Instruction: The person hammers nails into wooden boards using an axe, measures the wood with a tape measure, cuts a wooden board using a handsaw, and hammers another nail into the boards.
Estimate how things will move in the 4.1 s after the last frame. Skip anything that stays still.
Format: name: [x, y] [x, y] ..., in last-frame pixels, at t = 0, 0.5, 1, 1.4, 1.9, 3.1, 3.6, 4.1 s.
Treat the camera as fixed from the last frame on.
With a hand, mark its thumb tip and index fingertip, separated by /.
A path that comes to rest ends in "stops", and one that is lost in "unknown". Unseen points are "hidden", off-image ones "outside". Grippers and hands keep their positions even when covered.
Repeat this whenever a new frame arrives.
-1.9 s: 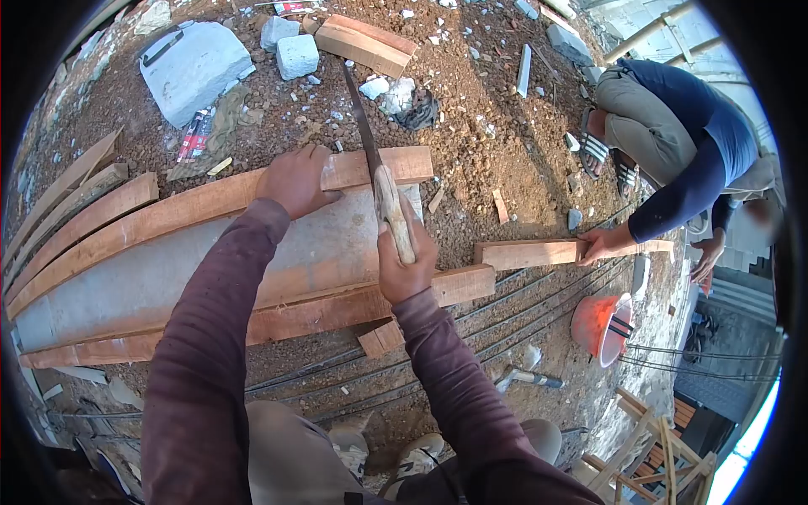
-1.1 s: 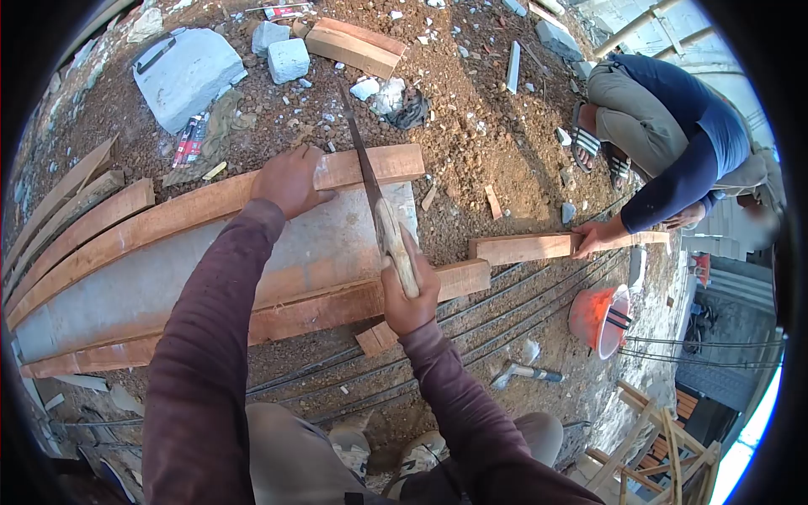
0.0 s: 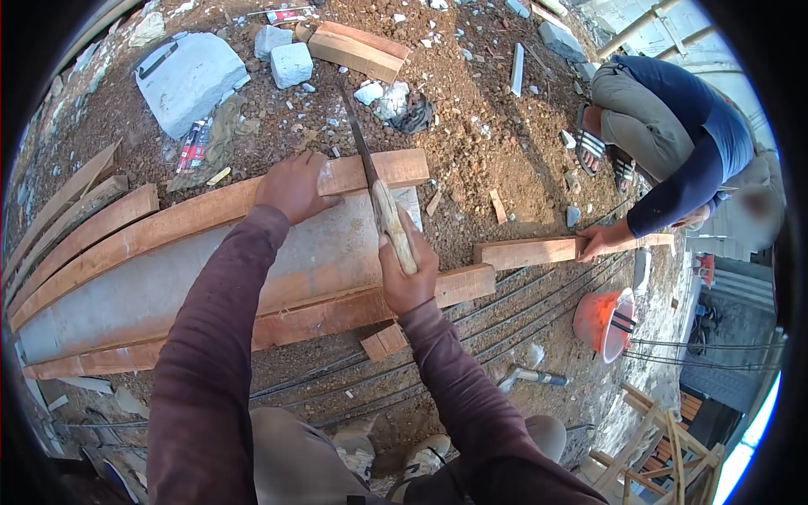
handsaw with a pale wooden handle: [374, 177] [399, 268] [365, 148] [365, 148] [390, 235] [406, 256] [444, 207] [409, 280]
left hand: [337, 198]/[320, 162] [338, 201]/[320, 166] [337, 199]/[317, 166] [339, 201]/[319, 170] [338, 192]/[317, 159] [340, 197]/[319, 155] [325, 190]/[315, 157] [319, 186]/[314, 156]
right hand: [388, 256]/[399, 224] [401, 294]/[411, 259] [382, 237]/[389, 209] [379, 225]/[386, 196] [406, 300]/[416, 267] [418, 322]/[427, 290] [426, 241]/[433, 193] [401, 328]/[409, 302]

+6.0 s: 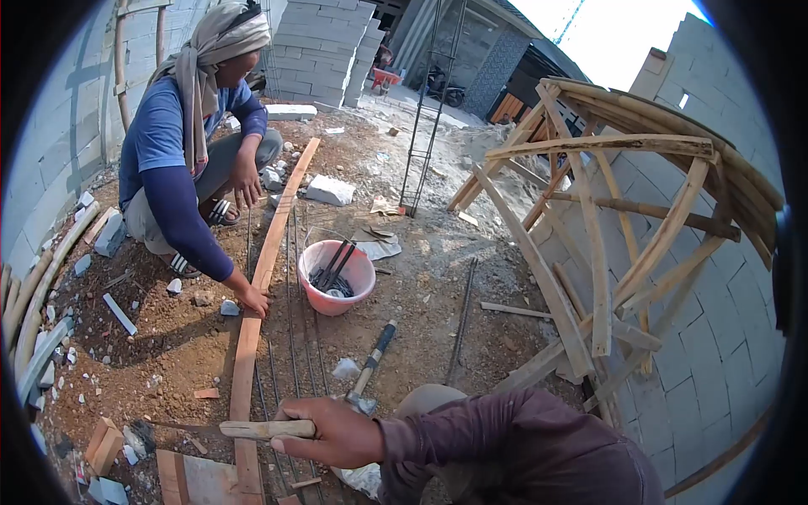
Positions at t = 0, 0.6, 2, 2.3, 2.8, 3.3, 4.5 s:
handsaw with a pale wooden handle: [225, 429] [319, 338] hidden hidden [104, 492] [113, 488] [91, 472]
left hand: outside/[153, 504] outside [43, 296]/[49, 296] unknown
right hand: [269, 442]/[284, 433] [366, 337]/[376, 322] unknown

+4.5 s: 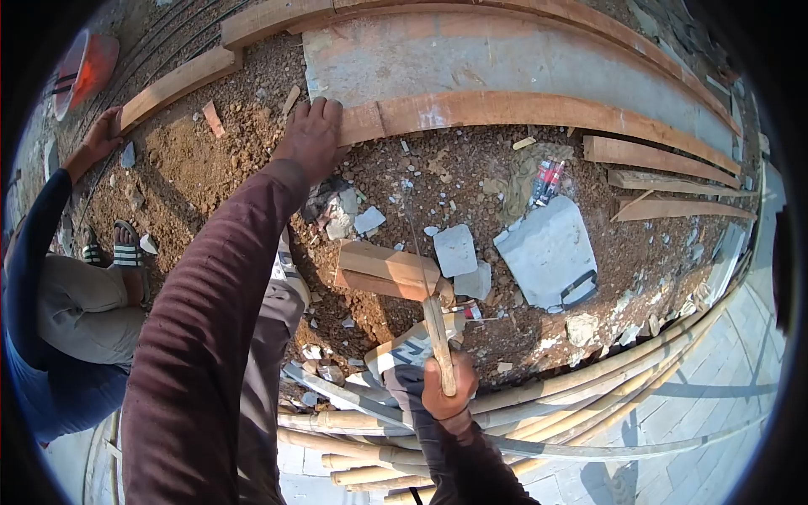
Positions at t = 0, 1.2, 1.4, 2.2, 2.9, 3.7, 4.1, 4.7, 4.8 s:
handsaw with a pale wooden handle: [428, 293] [405, 172] [427, 251] [411, 224] [412, 223] [442, 243] [562, 391] hidden hidden
short reddish wooden block: [357, 122] [356, 119] [357, 120] [357, 118] [356, 115] [292, 159] [279, 200] stops
left hand: [341, 152]/[334, 116] [338, 147]/[334, 110] [338, 148]/[335, 111] [340, 142]/[334, 104] [340, 138]/[334, 98] [290, 197]/[265, 144] [208, 392]/[202, 360] [83, 401]/[101, 410] [56, 396]/[72, 408]
right hand: [424, 350]/[435, 339] [411, 277]/[422, 268] [414, 288]/[423, 286] [411, 282]/[421, 280] [412, 265]/[420, 258] [467, 351]/[465, 336] outside unknown

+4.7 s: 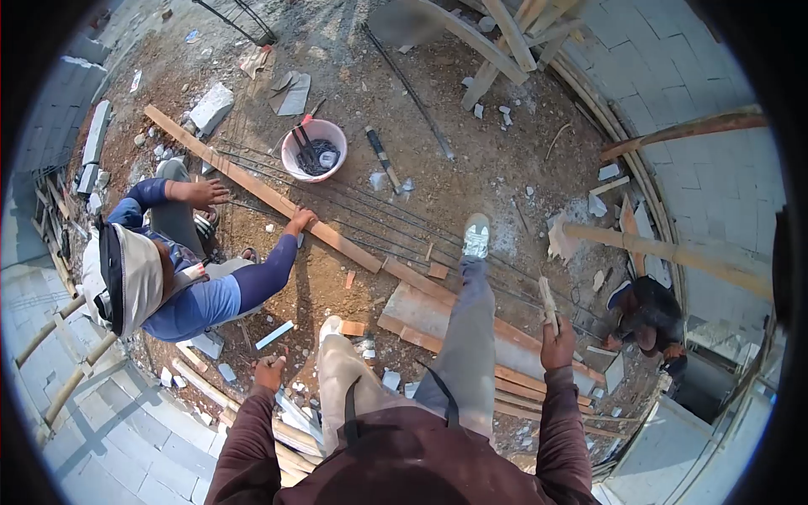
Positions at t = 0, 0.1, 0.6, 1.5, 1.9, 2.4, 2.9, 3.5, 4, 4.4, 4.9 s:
handsaw with a pale wooden handle: [547, 297] [548, 246] [501, 146] [397, 172] [361, 207] [359, 219] stops
long reddish wooden board: [265, 194] [265, 194] [265, 194] [265, 194] [265, 194] [265, 194] [265, 194] [265, 194] [338, 279] [330, 275] [328, 290]
left hand: [283, 359]/[279, 365] [288, 354]/[287, 361] [462, 367]/[456, 374] [508, 298]/[508, 301] [437, 258]/[437, 260] [407, 250]/[402, 254] [402, 263]/[396, 267] [404, 265]/[398, 269] [399, 311]/[391, 327] [404, 320]/[396, 336] [403, 321]/[395, 337]
right hand: [549, 320]/[548, 318] [556, 268]/[555, 268] [521, 144]/[530, 145] [427, 147]/[417, 149] [385, 181]/[377, 186] [322, 152]/[322, 150] [313, 141]/[308, 139] [316, 144]/[309, 140] [305, 116]/[304, 113] [325, 201]/[324, 204] [312, 277]/[315, 275]

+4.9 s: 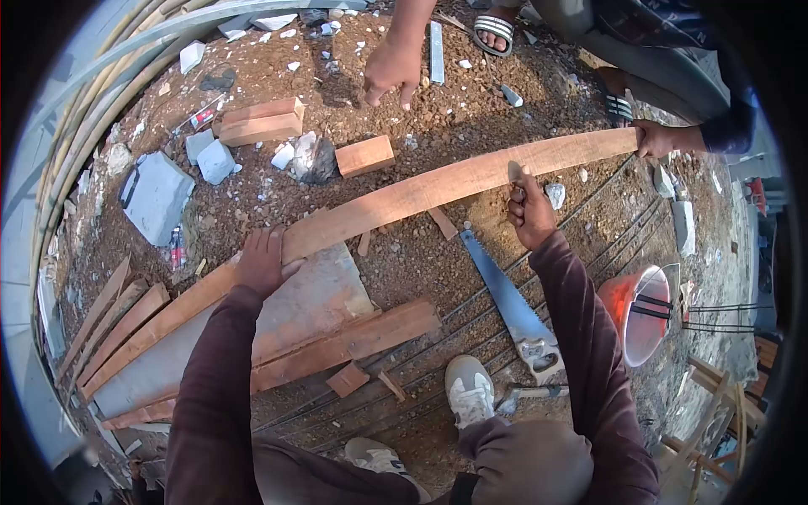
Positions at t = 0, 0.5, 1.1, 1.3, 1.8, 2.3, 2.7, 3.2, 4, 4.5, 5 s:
long reddish wooden board: [480, 174] [464, 160] [466, 166] [460, 165] [461, 155] [467, 154] [478, 151] [453, 163] [452, 163] [449, 164] [459, 160]
right hand: [525, 170]/[512, 177] [508, 140]/[496, 143] [498, 149]/[492, 170] [497, 149]/[487, 165] [496, 223]/[483, 222] [367, 211]/[360, 174] [351, 206]/[348, 195] [350, 225]/[346, 195] [333, 224]/[330, 204] stops

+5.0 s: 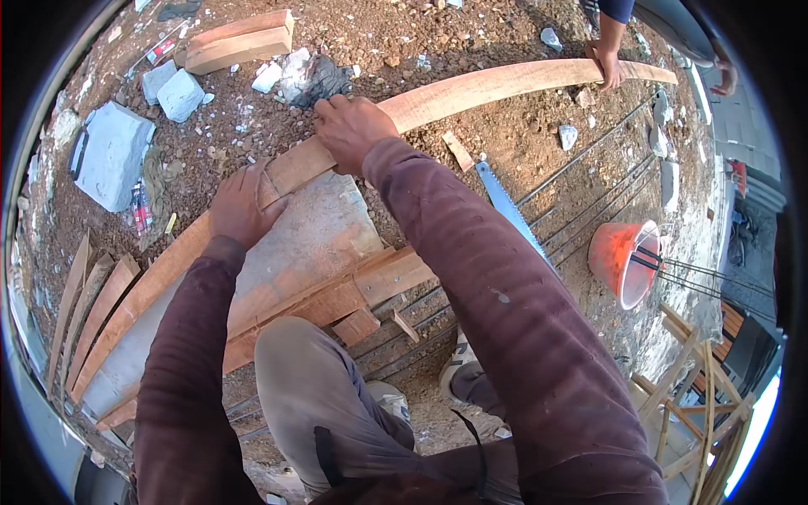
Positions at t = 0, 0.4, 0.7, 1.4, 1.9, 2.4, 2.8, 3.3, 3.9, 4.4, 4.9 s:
long reddish wooden board: [473, 88] [462, 93] [460, 94] [456, 93] [457, 93] [481, 87] stops
small dark metal nails: hidden hidden [343, 122] [303, 161] [272, 179] [270, 196] [268, 193] [259, 189] [268, 194] stops
axe with a black-wrapped wooden handle: [548, 348] [548, 348] [548, 348] [548, 348] [548, 348] [548, 348] [548, 348] [548, 348] [547, 354] [567, 313] [366, 219]
left hand: [284, 199]/[265, 159] [284, 200]/[264, 162] [286, 198]/[262, 159] [285, 198]/[261, 161] [267, 184]/[263, 161] [279, 187]/[274, 179] [282, 183]/[278, 179] [275, 178]/[277, 170] [283, 184]/[279, 179] stops
right hand: [336, 156]/[332, 128] [328, 160]/[329, 119] [335, 120]/[331, 120] [283, 165]/[287, 159] [273, 178]/[280, 170] [286, 187]/[286, 176] [468, 191]/[479, 164] [595, 325]/[599, 322] [547, 349]/[553, 333] [539, 293]/[537, 288] [368, 253]/[378, 212]

